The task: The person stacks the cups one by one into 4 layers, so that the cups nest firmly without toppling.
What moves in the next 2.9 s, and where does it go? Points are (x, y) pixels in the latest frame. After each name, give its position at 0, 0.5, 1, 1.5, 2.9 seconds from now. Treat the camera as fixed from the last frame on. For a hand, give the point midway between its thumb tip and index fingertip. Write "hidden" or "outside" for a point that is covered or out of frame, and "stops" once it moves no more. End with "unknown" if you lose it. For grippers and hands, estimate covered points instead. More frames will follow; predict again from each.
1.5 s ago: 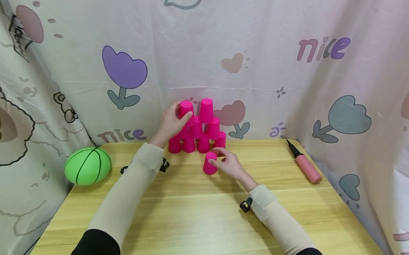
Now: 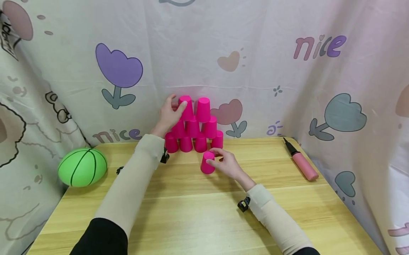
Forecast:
pink plastic cup: (208, 163) (208, 163) (208, 163) (206, 160) (196, 87)
left hand: (175, 99) (160, 125) (164, 134) stops
right hand: (203, 157) (204, 157) (203, 157) (202, 155) (191, 81)

